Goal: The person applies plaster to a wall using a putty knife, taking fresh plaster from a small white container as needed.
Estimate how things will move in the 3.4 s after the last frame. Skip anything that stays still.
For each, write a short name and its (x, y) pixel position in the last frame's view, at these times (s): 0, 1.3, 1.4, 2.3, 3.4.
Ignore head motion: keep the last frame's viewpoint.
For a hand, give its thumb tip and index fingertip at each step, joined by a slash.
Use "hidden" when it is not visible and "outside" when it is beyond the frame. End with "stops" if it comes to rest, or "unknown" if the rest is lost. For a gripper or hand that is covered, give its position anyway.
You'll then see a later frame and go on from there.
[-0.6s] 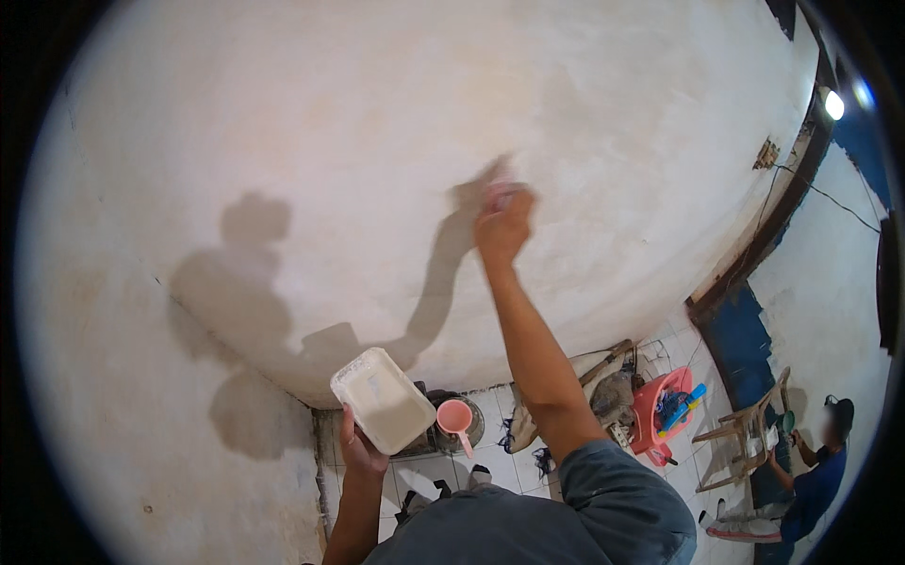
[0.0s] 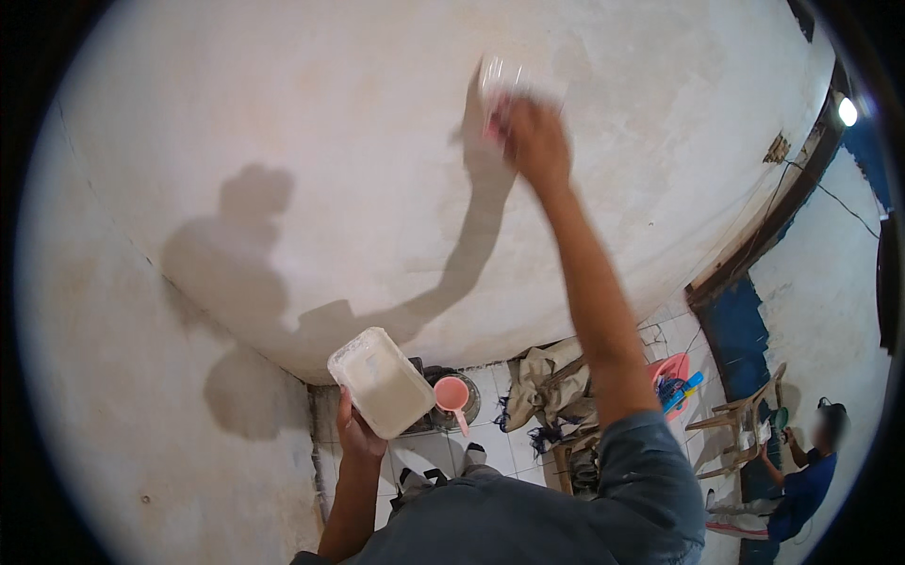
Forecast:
red plastic putty knife: (502, 93) (398, 357) (399, 357) (471, 338) (475, 325)
white rectangular plaster container: (380, 381) (403, 377) (406, 377) (419, 380) (358, 393)
left hand: (344, 387)/(364, 368) (377, 374)/(395, 359) (381, 375)/(397, 360) (384, 379)/(406, 367) (323, 400)/(342, 383)
right hand: (511, 132)/(506, 116) (408, 366)/(415, 340) (408, 368)/(415, 341) (486, 338)/(493, 334) (480, 333)/(487, 323)

